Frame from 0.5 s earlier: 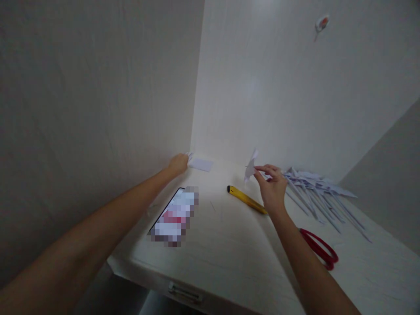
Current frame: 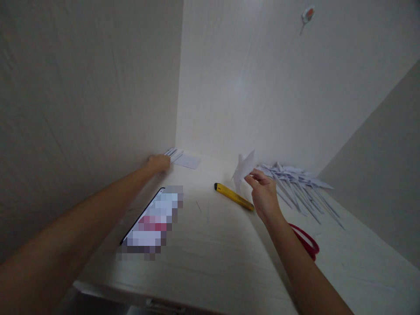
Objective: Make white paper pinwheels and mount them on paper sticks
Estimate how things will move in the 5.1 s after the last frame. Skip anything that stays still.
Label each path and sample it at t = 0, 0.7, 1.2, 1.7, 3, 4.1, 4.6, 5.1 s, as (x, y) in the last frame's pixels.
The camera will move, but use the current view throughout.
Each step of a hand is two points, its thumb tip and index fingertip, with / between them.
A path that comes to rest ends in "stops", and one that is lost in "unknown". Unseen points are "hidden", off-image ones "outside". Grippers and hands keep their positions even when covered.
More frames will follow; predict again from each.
white paper pinwheel head: (243, 169) (306, 156) (324, 156) (318, 155) (321, 155) (315, 156) (296, 158) (296, 157)
rolled white paper stick: hidden (242, 157) (270, 176) (268, 179) (268, 179) (270, 180) (254, 214) (259, 217)
right hand: (243, 174)/(242, 172) (302, 164)/(300, 162) (324, 163)/(325, 160) (319, 163)/(319, 161) (318, 163)/(314, 160) (307, 165)/(309, 162) (292, 166)/(292, 162) (296, 165)/(296, 161)

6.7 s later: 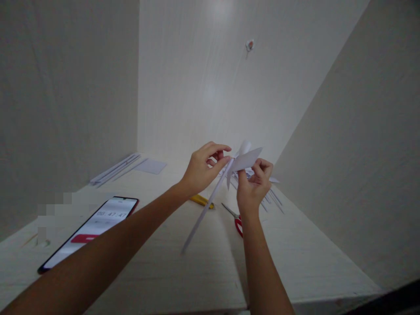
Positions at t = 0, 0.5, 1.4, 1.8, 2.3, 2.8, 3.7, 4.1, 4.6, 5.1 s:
white paper pinwheel head: (243, 160) (238, 159) (196, 139) (211, 137) (203, 153) (199, 154) (259, 157) (256, 164) (253, 173) hidden
rolled white paper stick: (207, 206) (204, 206) (184, 187) (190, 192) (193, 205) (194, 207) (263, 187) (263, 189) (263, 191) hidden
yellow utility knife: (199, 200) (199, 200) (199, 200) (199, 200) (199, 200) (199, 200) (199, 200) (199, 200) (199, 200) (184, 196)
left hand: (229, 158)/(231, 152) (225, 186)/(223, 191) (196, 160)/(200, 163) (207, 161)/(211, 166) (203, 171)/(207, 174) (203, 175)/(206, 178) (207, 183)/(208, 187) (211, 192)/(213, 196) (212, 200)/(213, 212) (193, 199)/(199, 196)
right hand: (239, 164)/(240, 161) (237, 165)/(237, 161) (176, 204)/(182, 210) (179, 211)/(186, 213) (188, 212)/(189, 220) (190, 214)/(192, 221) (254, 186)/(256, 185) unknown

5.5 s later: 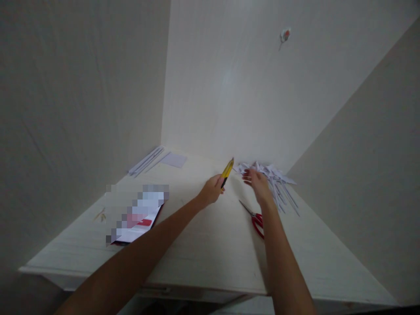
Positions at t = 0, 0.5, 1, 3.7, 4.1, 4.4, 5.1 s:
yellow utility knife: (226, 173) (225, 182) (222, 184) hidden (225, 187) stops
white paper square: (174, 159) (174, 159) (174, 159) (181, 152) (225, 218) (225, 226) (223, 226)
right hand: (250, 166)/(241, 171) (225, 177)/(220, 181) (222, 184)/(219, 186) (189, 145)/(192, 148) (227, 222)/(227, 225) (231, 246)/(224, 238) (234, 234)/(228, 235)

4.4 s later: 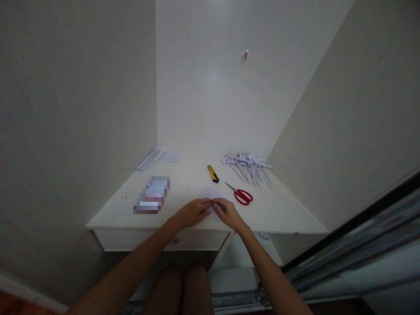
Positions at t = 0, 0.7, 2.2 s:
left hand: (209, 211)/(213, 204) (206, 202)/(206, 205) (209, 206)/(207, 214)
right hand: (217, 207)/(212, 203) (219, 200)/(215, 202) (219, 198)/(219, 195)

